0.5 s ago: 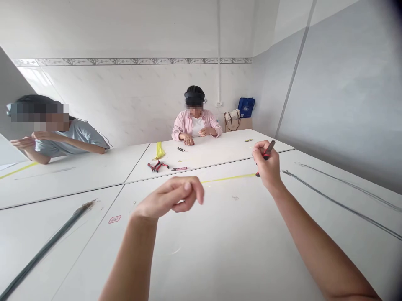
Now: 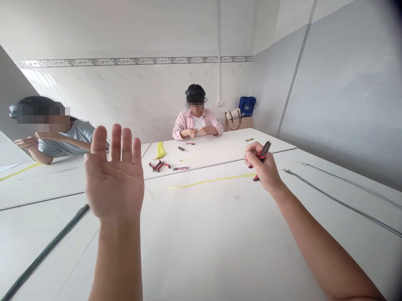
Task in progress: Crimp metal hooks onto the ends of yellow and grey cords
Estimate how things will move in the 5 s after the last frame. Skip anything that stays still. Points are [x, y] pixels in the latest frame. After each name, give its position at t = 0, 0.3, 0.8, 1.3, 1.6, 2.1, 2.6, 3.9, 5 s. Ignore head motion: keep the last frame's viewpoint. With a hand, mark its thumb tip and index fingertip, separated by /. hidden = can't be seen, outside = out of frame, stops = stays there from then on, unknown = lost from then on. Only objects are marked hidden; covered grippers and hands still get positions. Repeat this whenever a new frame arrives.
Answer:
red and black pliers: [263, 156] [266, 159] [257, 159] [244, 174] [242, 175] [234, 174] [230, 175] [227, 177] [230, 179]
yellow cord with metal hook: [135, 180] [177, 157] [178, 169] [208, 167] [203, 170] [197, 169] [197, 171] [195, 171] [190, 169]
left hand: [93, 149]/[106, 128] [181, 163]/[187, 158] [164, 155]/[179, 169] [212, 172]/[219, 179] [213, 175]/[213, 178] [210, 172]/[211, 176] [209, 174]/[211, 176] [207, 175]/[210, 177] [205, 173]/[207, 177]
right hand: [246, 153]/[249, 157] [247, 156]/[250, 162] [239, 156]/[243, 159] [223, 173]/[228, 179] [221, 175]/[226, 181] [229, 176]/[232, 177] [230, 179]/[229, 177] [230, 178]/[227, 181] [228, 181]/[226, 184]

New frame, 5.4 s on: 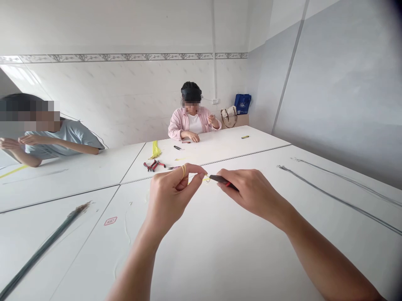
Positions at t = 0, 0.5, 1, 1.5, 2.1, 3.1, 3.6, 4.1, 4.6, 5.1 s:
red and black pliers: [221, 180] [218, 180] [218, 179] [219, 182] [218, 181] [218, 181] [217, 182] [216, 183] [223, 168] [221, 164]
yellow cord with metal hook: [185, 170] [183, 168] [182, 168] [181, 168] [182, 169] [184, 169] [184, 169] [186, 169] [170, 162] [167, 162]
left hand: [199, 174]/[200, 180] [196, 171]/[199, 178] [198, 174]/[200, 177] [197, 173]/[199, 178] [198, 173]/[199, 176] [198, 174]/[199, 179] [197, 173]/[199, 178] [196, 173]/[199, 179] [173, 167]/[177, 172] [170, 167]/[173, 172]
right hand: [221, 182]/[224, 189] [219, 183]/[221, 189] [221, 182]/[222, 188] [218, 185]/[219, 190] [218, 183]/[222, 190] [221, 182]/[222, 188] [220, 184]/[222, 191] [219, 185]/[221, 192] [226, 177]/[223, 171] [227, 168]/[216, 160]

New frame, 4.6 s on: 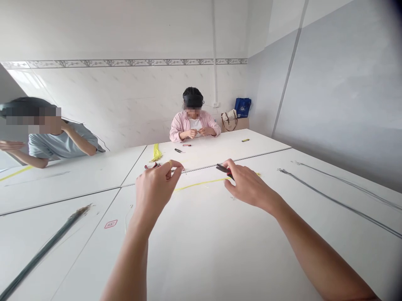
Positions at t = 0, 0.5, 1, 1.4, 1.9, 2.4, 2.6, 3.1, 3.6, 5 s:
red and black pliers: [225, 171] [222, 167] [217, 178] [221, 175] [229, 164] [233, 163] [227, 169] [194, 167] [208, 165] [218, 159]
yellow cord with metal hook: [172, 165] [170, 165] [195, 174] [198, 174] [187, 147] [208, 190] [205, 191] [187, 174] [180, 163] [173, 158]
left hand: [176, 170]/[179, 174] [173, 170]/[176, 175] [200, 181]/[203, 188] [202, 181]/[205, 186] [188, 151]/[192, 154] [211, 195]/[220, 207] [205, 197]/[215, 209] [191, 177]/[186, 195] [192, 167]/[197, 168] [186, 160]/[186, 167]
right hand: [228, 180]/[225, 174] [228, 171]/[217, 163] [210, 183]/[213, 189] [214, 180]/[218, 184] [221, 166]/[225, 172] [226, 165]/[227, 171] [220, 172]/[222, 178] [185, 171]/[189, 180] [195, 169]/[197, 174] [208, 159]/[209, 165]

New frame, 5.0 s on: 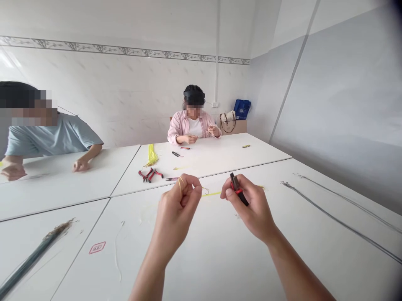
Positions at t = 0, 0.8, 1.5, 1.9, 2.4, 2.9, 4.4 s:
red and black pliers: [238, 190] [231, 190] [226, 193] [224, 191] [227, 189] [232, 186] [273, 192]
yellow cord with metal hook: [182, 184] [193, 178] [192, 181] [189, 176] [200, 179] [188, 176] [215, 191]
left hand: [198, 187]/[197, 196] [211, 179]/[211, 188] [202, 178]/[207, 180] [201, 178]/[203, 183] [203, 181]/[205, 191] [196, 176]/[200, 187] [125, 210]/[152, 201]
right hand: [225, 189]/[227, 196] [231, 192]/[227, 192] [227, 193]/[220, 194] [224, 192]/[221, 198] [226, 189]/[230, 196] [234, 187]/[237, 195] [270, 198]/[274, 196]

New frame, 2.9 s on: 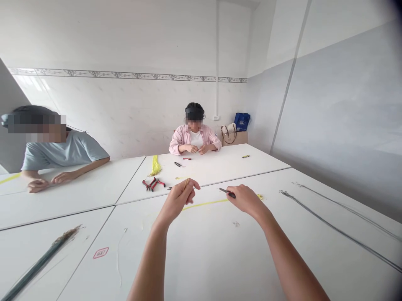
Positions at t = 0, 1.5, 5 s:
red and black pliers: [229, 193] [272, 201] [207, 240]
yellow cord with metal hook: [188, 182] [215, 201] hidden
left hand: [194, 181]/[198, 192] [130, 215]/[154, 207] unknown
right hand: [231, 194]/[233, 201] [269, 207]/[274, 206] [214, 243]/[212, 245]

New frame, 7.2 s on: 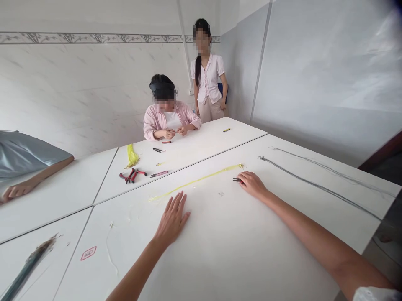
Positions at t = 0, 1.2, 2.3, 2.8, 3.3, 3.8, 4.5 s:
red and black pliers: [238, 180] [226, 177] [205, 189] [206, 188] [204, 189] [199, 176] [199, 186]
pale yellow cord: [107, 249] [107, 249] [107, 249] [116, 279] [133, 188] [184, 184] [184, 185]
left hand: [189, 213]/[189, 197] [213, 201]/[217, 203] [201, 217]/[204, 218] [112, 231]/[109, 232] [137, 192]/[141, 191] [185, 186]/[185, 190] [185, 189]/[185, 193]
right hand: [242, 182]/[236, 181] [220, 178]/[219, 178] [196, 189]/[197, 197] [197, 188]/[197, 196] [194, 188]/[195, 196] [191, 179]/[191, 183] [194, 187]/[192, 189]

